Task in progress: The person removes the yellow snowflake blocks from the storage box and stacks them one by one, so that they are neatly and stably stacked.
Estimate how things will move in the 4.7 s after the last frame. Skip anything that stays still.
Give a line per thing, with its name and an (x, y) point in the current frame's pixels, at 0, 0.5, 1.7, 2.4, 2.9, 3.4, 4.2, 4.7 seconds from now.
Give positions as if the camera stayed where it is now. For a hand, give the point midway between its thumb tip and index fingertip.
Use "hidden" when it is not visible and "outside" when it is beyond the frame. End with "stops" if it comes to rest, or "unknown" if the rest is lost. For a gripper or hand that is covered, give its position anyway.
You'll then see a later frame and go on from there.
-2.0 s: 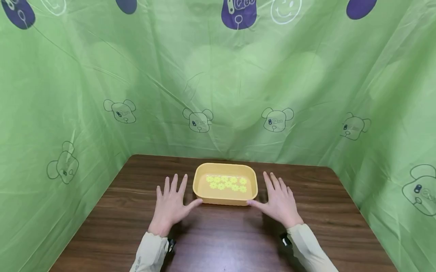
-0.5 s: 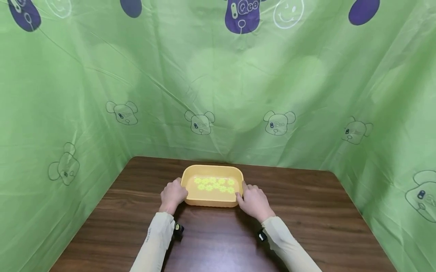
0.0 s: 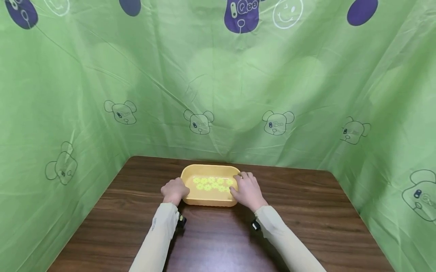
yellow snowflake block: (221, 188) hidden (222, 184) (230, 171) (267, 175) (272, 191) stops
right hand: (232, 184) (222, 189) (223, 188) (231, 175) (268, 177) (273, 193) stops

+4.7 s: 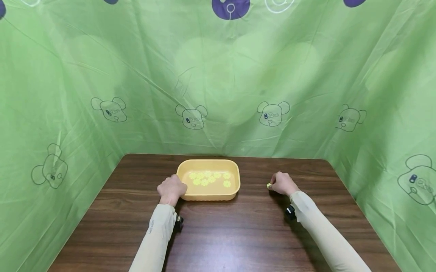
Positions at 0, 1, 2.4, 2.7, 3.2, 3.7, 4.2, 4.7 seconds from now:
yellow snowflake block: (227, 184) (227, 184) hidden hidden hidden (225, 177) (261, 163) (270, 181)
right hand: (270, 188) (261, 178) (227, 184) (227, 184) (227, 184) (225, 179) (261, 162) (271, 179)

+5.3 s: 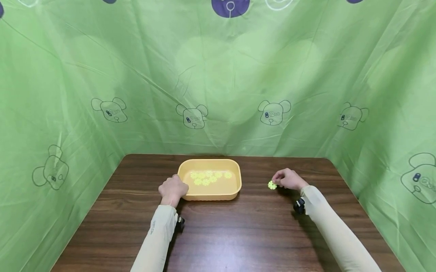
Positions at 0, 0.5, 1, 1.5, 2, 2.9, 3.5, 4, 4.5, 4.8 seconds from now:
right hand: (273, 183) (274, 184) (274, 185) (274, 185) (274, 185) (233, 161) (211, 176) (212, 182) stops

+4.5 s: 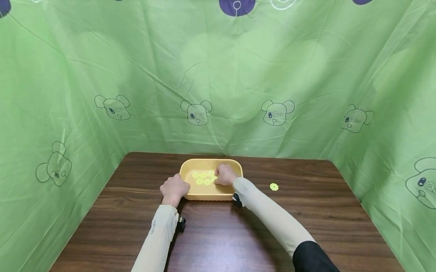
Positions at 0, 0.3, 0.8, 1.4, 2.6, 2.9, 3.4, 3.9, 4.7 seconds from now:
yellow snowflake block: (214, 179) (215, 179) (214, 178) (221, 170) (273, 176) (273, 183) stops
right hand: (214, 181) (213, 181) (214, 179) (220, 166) (275, 176) (275, 183) stops

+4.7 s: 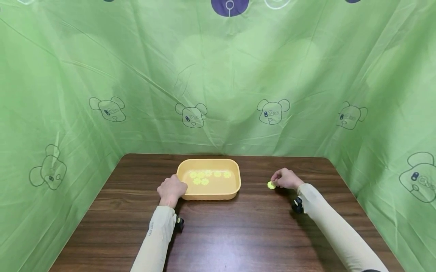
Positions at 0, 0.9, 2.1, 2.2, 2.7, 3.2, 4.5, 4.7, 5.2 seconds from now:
yellow snowflake block: (205, 181) (205, 181) (205, 181) (205, 181) (204, 180) (210, 179) (273, 176) (272, 182) (272, 184)
right hand: (274, 184) (256, 166) (203, 184) (204, 184) (205, 184) (211, 179) (273, 174) (273, 181) (272, 183)

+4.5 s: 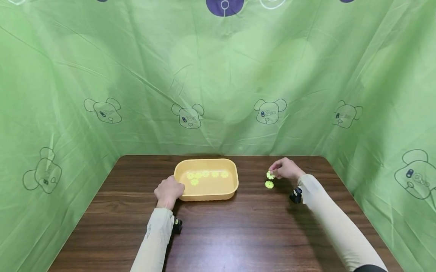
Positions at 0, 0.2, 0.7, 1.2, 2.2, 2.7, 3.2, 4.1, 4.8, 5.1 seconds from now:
yellow snowflake block: (270, 175) (270, 182) stops
right hand: (271, 174) (271, 180) (269, 182) (270, 183) (268, 180) (245, 166) (216, 163) (215, 176) stops

